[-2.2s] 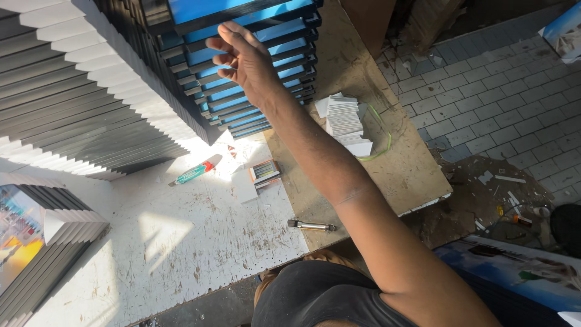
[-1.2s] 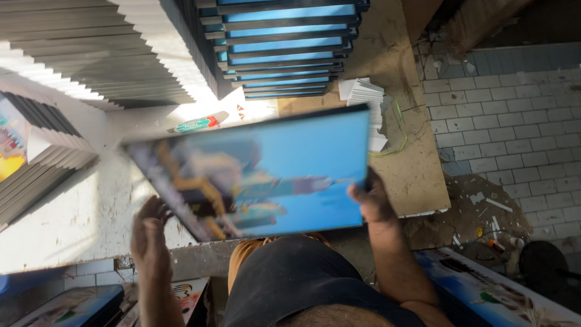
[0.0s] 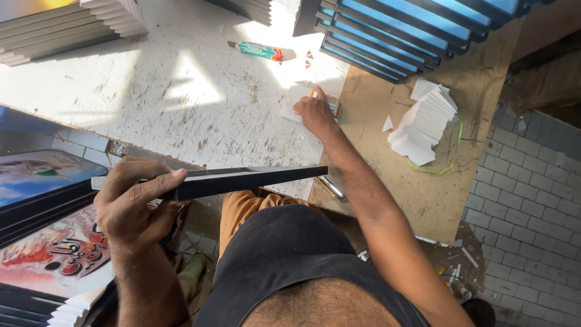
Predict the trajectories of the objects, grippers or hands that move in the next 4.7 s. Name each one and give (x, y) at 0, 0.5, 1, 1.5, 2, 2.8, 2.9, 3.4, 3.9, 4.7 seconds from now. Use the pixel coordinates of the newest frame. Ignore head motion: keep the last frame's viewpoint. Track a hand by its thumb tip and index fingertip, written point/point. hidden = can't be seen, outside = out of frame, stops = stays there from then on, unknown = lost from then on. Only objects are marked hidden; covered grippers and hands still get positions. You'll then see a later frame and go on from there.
black-framed blue city picture: (213, 180) (198, 177) (204, 172) (207, 170) (224, 166) (209, 143) (211, 139) (206, 142) (209, 153) (216, 155)
metal stapler: (331, 188) (331, 188) (331, 188) hidden hidden (322, 175) (322, 175) (334, 177) (307, 180) (307, 179)
white cardboard corner protector: (296, 102) (299, 110) (262, 166) (258, 160) (285, 185) (271, 163) (276, 166) (283, 167) (284, 174) (288, 172)
left hand: (190, 194)/(176, 174) (235, 176)/(221, 148) (259, 178)/(228, 139) (260, 184)/(252, 168) (284, 196)/(273, 164) (269, 177)/(264, 164) (279, 176)/(274, 168) (287, 177)/(282, 171) (292, 183)/(283, 181) (296, 183)/(287, 180)
right hand: (297, 113)/(299, 114) (329, 125)/(327, 120) (287, 169)/(298, 152) (286, 176)/(296, 161) (284, 164)/(289, 183) (312, 174)/(329, 172) (310, 177)/(329, 176) (326, 182)/(338, 180) (300, 187)/(316, 182) (304, 185)/(317, 182)

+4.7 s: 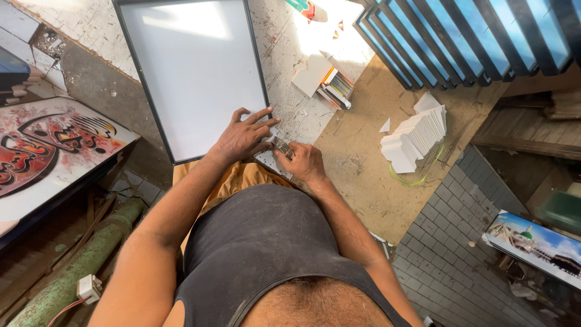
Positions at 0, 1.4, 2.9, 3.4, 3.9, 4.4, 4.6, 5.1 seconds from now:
black-framed blue city picture: (198, 77) (224, 130) (202, 100) (243, 76) (202, 52) (202, 61) (203, 66) (203, 67)
metal stapler: (285, 150) (317, 175) (317, 175) (306, 155) (301, 146) (301, 144) (303, 145) (296, 137)
white cardboard corner protector: (268, 134) (347, 156) hidden hidden (284, 17) (280, 19) (278, 23) (282, 24)
white cardboard corner protector: hidden (330, 62) (307, 153) (304, 122) (282, 102) (280, 117) (283, 122) (282, 125)
left hand: (272, 149)/(263, 142) (253, 158)/(260, 138) (296, 169)/(294, 141) (299, 125)/(308, 100) (280, 115)/(275, 105) (278, 128)/(274, 120) (282, 133)/(272, 125) (284, 136)/(275, 129)
right hand: (277, 154)/(290, 157) (350, 63)/(352, 64) (326, 133)/(317, 139) (339, 93)/(327, 104) (289, 157)/(306, 147) (291, 151)/(305, 153) (291, 149)/(305, 152) (287, 143)/(301, 149)

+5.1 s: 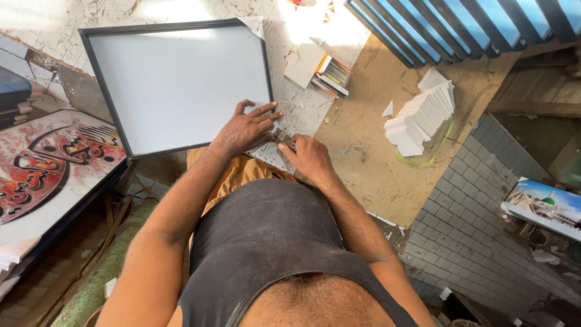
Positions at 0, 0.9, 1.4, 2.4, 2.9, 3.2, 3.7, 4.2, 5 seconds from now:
black-framed blue city picture: (182, 86) (188, 86) (170, 79) (125, 107) (76, 84) (84, 79) (72, 93) (55, 98) (71, 42)
metal stapler: (287, 142) (284, 144) (289, 157) (291, 185) (291, 185) hidden hidden hidden (299, 165)
white cardboard corner protector: (254, 26) (251, 24) (237, 20) hidden hidden hidden hidden hidden hidden
white cardboard corner protector: (272, 130) (270, 127) (255, 124) (277, 114) hidden hidden hidden hidden hidden
white cardboard corner protector: hidden hidden hidden (302, 74) (239, 84) (191, 97) (175, 99) (199, 154) (190, 93)
left hand: (275, 142)/(265, 135) (274, 139)/(268, 128) (120, 137)/(129, 114) (114, 119)/(73, 68) (192, 136)/(148, 50) (177, 116)/(117, 37) (170, 133)/(156, 109) (178, 174)/(166, 138) (163, 98)/(176, 80)
right hand: (281, 147)/(296, 150) (280, 142)/(293, 143) (274, 162)/(296, 155) (320, 69)/(319, 67) (268, 117)/(291, 95) (241, 117)/(262, 99) (222, 132)/(238, 116) (213, 122)/(212, 136) (290, 167)/(311, 150)

